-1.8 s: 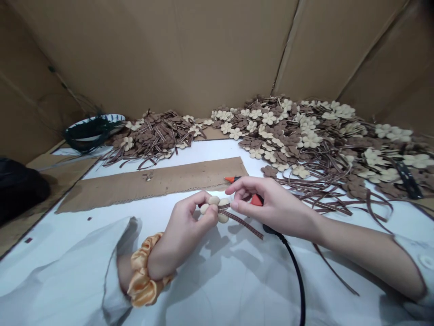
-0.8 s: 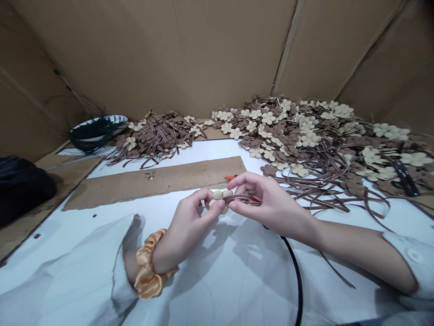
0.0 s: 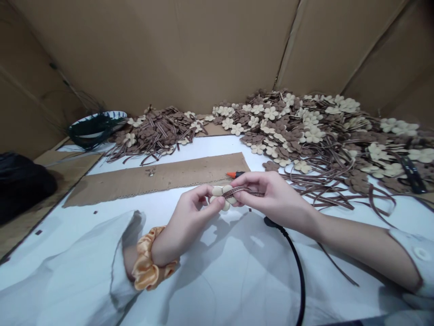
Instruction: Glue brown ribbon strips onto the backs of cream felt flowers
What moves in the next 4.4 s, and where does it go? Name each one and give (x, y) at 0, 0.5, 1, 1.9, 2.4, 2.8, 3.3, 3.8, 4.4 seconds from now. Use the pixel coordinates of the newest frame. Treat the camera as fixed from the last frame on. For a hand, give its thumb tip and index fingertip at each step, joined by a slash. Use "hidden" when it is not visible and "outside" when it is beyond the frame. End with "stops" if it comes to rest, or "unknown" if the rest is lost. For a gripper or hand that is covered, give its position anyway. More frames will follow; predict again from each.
cream felt flower with brown ribbon tails: (224, 195) (222, 199) (230, 210) (237, 223) (237, 229) (237, 231) (236, 227) (230, 216) (231, 215)
left hand: (227, 198)/(220, 207) (226, 206)/(211, 209) (238, 220)/(234, 215) (238, 216)/(242, 209) (240, 219)/(244, 216) (239, 222)/(245, 215) (236, 217)/(240, 204) (233, 208)/(234, 196) (236, 205)/(232, 188)
right hand: (235, 197)/(229, 193) (233, 200)/(226, 197) (238, 187)/(234, 176) (236, 193)/(232, 178) (237, 191)/(232, 178) (238, 190)/(233, 177) (272, 156)/(270, 151) (321, 170)/(330, 177) (429, 181)/(433, 190)

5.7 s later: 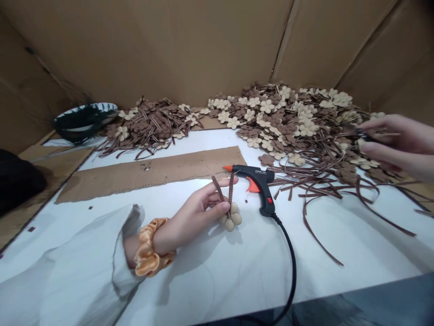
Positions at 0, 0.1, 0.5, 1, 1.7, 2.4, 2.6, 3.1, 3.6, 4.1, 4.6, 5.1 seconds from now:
cream felt flower with brown ribbon tails: (231, 215) (231, 215) (223, 227) (222, 226) (221, 227) (221, 229) (220, 229) (220, 230) stops
black thread snips: hidden hidden (243, 172) (238, 190) (238, 191) (236, 193) stops
left hand: (234, 203)/(238, 182) (234, 204)/(239, 185) (229, 194)/(237, 206) (229, 194)/(234, 216) (229, 197)/(233, 222) (229, 197)/(231, 223) (230, 197)/(232, 223) (229, 198)/(236, 223) (229, 197)/(234, 221) (231, 200)/(235, 225) stops

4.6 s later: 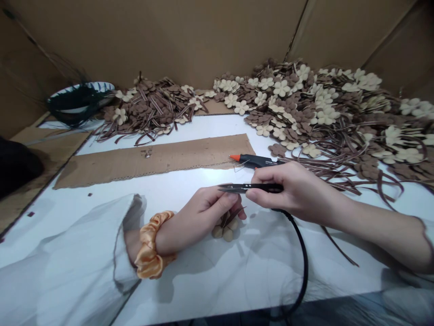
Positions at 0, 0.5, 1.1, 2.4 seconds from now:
left hand: (239, 193)/(243, 219) (239, 195)/(243, 221) (239, 197)/(243, 221) (231, 221)/(228, 193)
right hand: (245, 196)/(259, 206) (244, 197)/(259, 208) (243, 199)/(257, 210) (372, 122)/(362, 138)

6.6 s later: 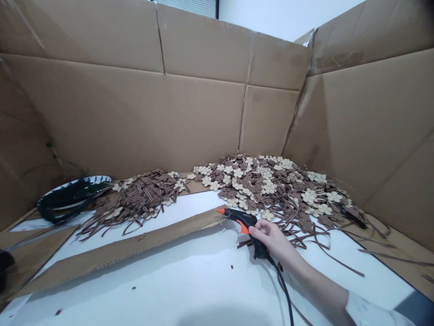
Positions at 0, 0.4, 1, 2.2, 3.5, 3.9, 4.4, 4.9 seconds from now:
black and orange hot glue gun: (248, 225) (247, 223) (256, 213) (252, 234) stops
right hand: (246, 227)/(257, 235) (246, 226)/(256, 235) (256, 211)/(258, 222) (251, 240)/(263, 246) (253, 243)/(263, 250) (254, 244)/(265, 250) stops

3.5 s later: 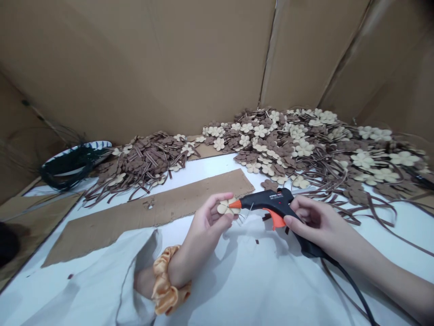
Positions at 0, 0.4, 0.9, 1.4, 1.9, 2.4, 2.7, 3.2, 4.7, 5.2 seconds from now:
black and orange hot glue gun: (279, 206) (280, 205) (281, 205) (282, 204) (287, 203) (293, 203) (298, 197) (308, 202) (308, 214) (308, 213)
plain cream felt flower: (228, 207) (228, 207) (228, 207) (228, 206) (228, 205) (227, 204) (227, 204) (234, 207) (238, 211) (238, 211)
left hand: (235, 211)/(233, 197) (234, 210)/(233, 197) (235, 211)/(234, 197) (235, 212)/(234, 197) (236, 212)/(234, 197) (234, 210)/(232, 195) (234, 210)/(231, 194) (240, 214)/(239, 197) (247, 220)/(245, 200) (246, 220)/(244, 201)
right hand: (282, 216)/(295, 224) (283, 216)/(297, 224) (285, 217)/(298, 224) (286, 217)/(300, 223) (290, 223)/(303, 225) (294, 225)/(310, 227) (293, 216)/(296, 216) (295, 213)/(298, 235) (293, 225)/(303, 250) (293, 226)/(306, 251)

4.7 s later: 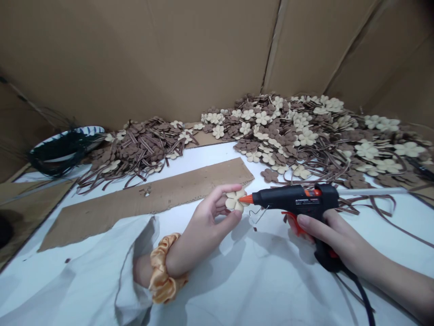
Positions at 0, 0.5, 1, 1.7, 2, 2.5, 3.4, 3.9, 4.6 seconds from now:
black and orange hot glue gun: (307, 203) (308, 202) (309, 202) (309, 204) (308, 207) (305, 214) (293, 185) (278, 189) (276, 195)
plain cream felt flower: (236, 200) (236, 200) (236, 200) (235, 200) (235, 200) (233, 199) (225, 191) (214, 190) (215, 191)
left hand: (245, 208)/(243, 189) (244, 209)/(243, 189) (244, 208)/(242, 189) (244, 208)/(242, 189) (243, 208)/(242, 188) (241, 206)/(240, 188) (235, 198)/(230, 180) (224, 196)/(218, 179) (222, 196)/(219, 177)
right hand: (292, 214)/(300, 238) (291, 215)/(303, 239) (293, 215)/(301, 237) (293, 218)/(285, 226) (291, 222)/(279, 220) (287, 225)/(275, 222) (279, 199)/(279, 191) (272, 202)/(296, 215) (300, 178)/(315, 191)

